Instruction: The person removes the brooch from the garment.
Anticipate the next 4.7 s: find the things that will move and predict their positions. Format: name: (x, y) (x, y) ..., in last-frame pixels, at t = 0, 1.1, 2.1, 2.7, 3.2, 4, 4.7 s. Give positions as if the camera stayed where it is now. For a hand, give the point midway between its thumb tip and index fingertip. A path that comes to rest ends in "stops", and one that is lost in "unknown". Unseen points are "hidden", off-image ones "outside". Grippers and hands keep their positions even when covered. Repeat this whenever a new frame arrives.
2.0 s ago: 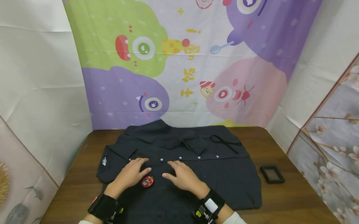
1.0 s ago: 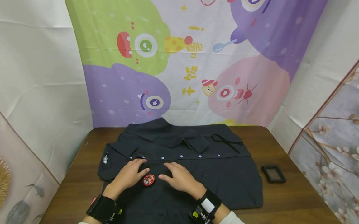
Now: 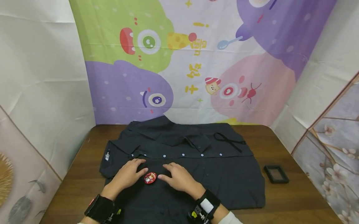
left hand: (147, 162) (146, 165) (147, 169) (147, 170) (147, 172) stops
right hand: (160, 167) (157, 171) (155, 172) (154, 173) (153, 174) stops

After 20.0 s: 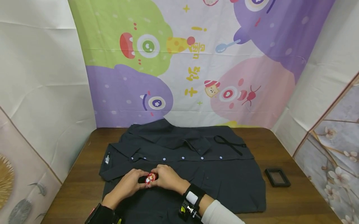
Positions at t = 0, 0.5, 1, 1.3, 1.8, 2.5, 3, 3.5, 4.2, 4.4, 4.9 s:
round red brooch: (150, 179) (150, 178) (150, 178) (151, 178) (151, 177) (151, 175) (150, 174) stops
left hand: (150, 177) (150, 177) (150, 177) (151, 177) (152, 175) (151, 174) (151, 172) (151, 172) stops
right hand: (150, 176) (149, 175) (149, 175) (149, 175) (149, 174) (148, 172) (148, 171) (149, 167) stops

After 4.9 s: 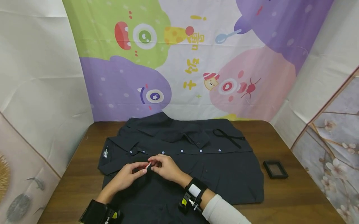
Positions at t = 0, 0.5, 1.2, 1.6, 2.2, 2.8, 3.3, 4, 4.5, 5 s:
right hand: (150, 162) (148, 162) (149, 161) (148, 161) (149, 160) (150, 161) (149, 161) (148, 164) (148, 167) (149, 169)

